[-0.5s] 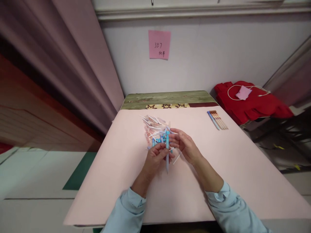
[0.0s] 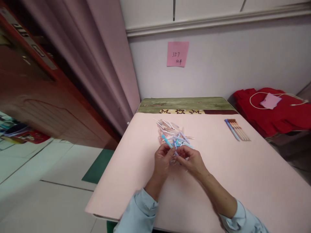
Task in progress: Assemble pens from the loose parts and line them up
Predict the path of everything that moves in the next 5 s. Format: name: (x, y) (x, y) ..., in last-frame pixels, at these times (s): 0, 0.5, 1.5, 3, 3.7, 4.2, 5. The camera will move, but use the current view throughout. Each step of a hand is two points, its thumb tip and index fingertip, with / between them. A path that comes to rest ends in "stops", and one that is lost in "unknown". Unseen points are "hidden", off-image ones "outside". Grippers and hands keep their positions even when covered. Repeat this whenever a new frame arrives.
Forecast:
light blue pen with turquoise top: (171, 146) (171, 151) (205, 124) (223, 124) (226, 128) stops
left hand: (175, 148)/(172, 148) (160, 141)/(160, 141) (157, 138)/(159, 139) (159, 140)/(158, 140) (162, 143)/(161, 142) (161, 144)/(160, 142) (170, 148)/(171, 148)
right hand: (173, 157)/(177, 156) (173, 158)/(175, 156) (208, 133)/(209, 131) (223, 127)/(226, 127) (200, 140)/(199, 141) stops

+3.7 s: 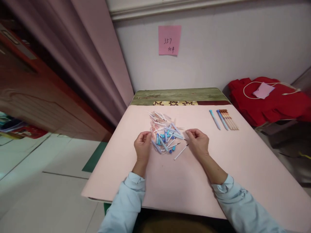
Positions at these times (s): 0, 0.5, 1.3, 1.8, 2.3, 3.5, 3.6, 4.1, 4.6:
short periwinkle pen top: hidden hidden hidden hidden hidden (166, 138) (164, 137) (148, 130) (146, 133)
left hand: (151, 134)/(150, 134) (150, 136)/(149, 134) (159, 140)/(161, 139) (157, 143)/(162, 141) (160, 140)/(163, 139) (167, 135)/(167, 133) (165, 134)/(165, 132) (150, 130)/(148, 128) (148, 135)/(146, 133)
right hand: (187, 131)/(187, 132) (187, 132)/(186, 133) (187, 133)/(186, 134) (184, 136)/(183, 137) (185, 135)/(184, 136) (177, 139)/(176, 140) (179, 137)/(179, 138) (184, 138)/(182, 137) (184, 146)/(183, 145)

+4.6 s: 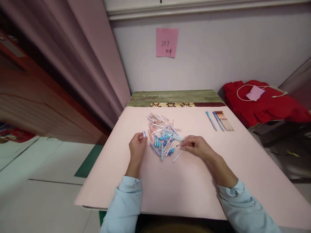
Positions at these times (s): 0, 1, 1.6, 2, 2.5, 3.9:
short periwinkle pen top: (144, 135) (145, 139) hidden hidden hidden (147, 140)
white ink refill: (178, 155) (180, 134) (185, 132) stops
pale blue pen barrel: (155, 150) (155, 150) (155, 150) (155, 150) (157, 145) (175, 157)
left hand: (147, 137)/(144, 135) (147, 140)/(146, 138) (146, 146)/(152, 142) (148, 147)/(155, 146) (151, 148)/(155, 145) (179, 152)/(176, 151)
right hand: (183, 147)/(182, 146) (186, 139)/(183, 139) (187, 135)/(186, 136) (187, 136)/(185, 136) (186, 134)/(185, 137) (186, 135)/(189, 123)

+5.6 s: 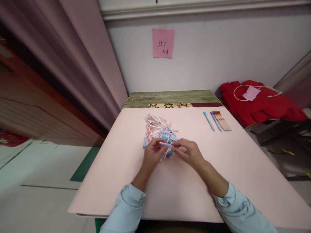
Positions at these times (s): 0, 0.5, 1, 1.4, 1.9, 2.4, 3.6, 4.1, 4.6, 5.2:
short periwinkle pen top: (144, 142) (144, 142) (144, 142) (153, 145) (169, 149) (181, 136) (181, 138) (182, 136) (182, 135) (176, 136)
white ink refill: (161, 143) (186, 130) stops
pale blue pen barrel: (171, 146) (194, 135) stops
left hand: (166, 145)/(163, 141) (139, 139)/(139, 139) (145, 145)/(144, 146) (149, 139)/(148, 142) (172, 150)/(168, 151) (143, 144)/(143, 144) (152, 152)/(154, 152) (172, 133)/(171, 133) (171, 135)/(168, 134) (169, 135)/(167, 136)
right hand: (174, 147)/(172, 145) (196, 137)/(196, 138) (195, 137)/(196, 138) (188, 136)/(187, 135) (172, 152)/(166, 148) (179, 139)/(177, 136) (180, 138)/(179, 139) (182, 136)/(181, 131) (184, 135)/(183, 134) (181, 137)/(180, 136)

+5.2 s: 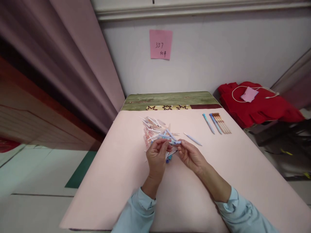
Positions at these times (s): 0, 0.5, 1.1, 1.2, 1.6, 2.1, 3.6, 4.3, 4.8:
short periwinkle pen top: (176, 142) (176, 142) (176, 144) (175, 144) (173, 144) (182, 142) (179, 144) (173, 147) (171, 150)
left hand: (169, 141)/(167, 141) (170, 144)/(169, 142) (176, 147)/(173, 141) (175, 147)/(173, 142) (167, 142)/(166, 140) (153, 142)/(152, 141) (166, 148)/(168, 149) (166, 147)/(167, 147) (166, 148)/(169, 146)
right hand: (181, 142)/(179, 141) (181, 142)/(179, 141) (180, 143)/(177, 142) (179, 144)/(176, 143) (177, 148)/(175, 145) (182, 141)/(180, 142) (180, 143)/(178, 145) (176, 148)/(175, 150) (175, 152)/(172, 153)

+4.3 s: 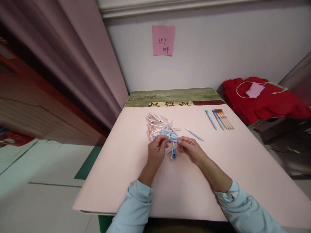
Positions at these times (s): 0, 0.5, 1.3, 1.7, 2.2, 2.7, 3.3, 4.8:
left hand: (167, 140)/(168, 140) (167, 141)/(170, 139) (163, 143)/(168, 138) (165, 143)/(169, 138) (165, 146)/(167, 147) (166, 146)/(169, 147) (164, 139)/(163, 139) (170, 142)/(170, 141)
right hand: (177, 141)/(176, 144) (175, 145)/(173, 146) (176, 144)/(173, 145) (176, 144)/(173, 145) (181, 138)/(179, 140) (180, 139)/(178, 141) (176, 143)/(174, 145) (175, 145)/(171, 148)

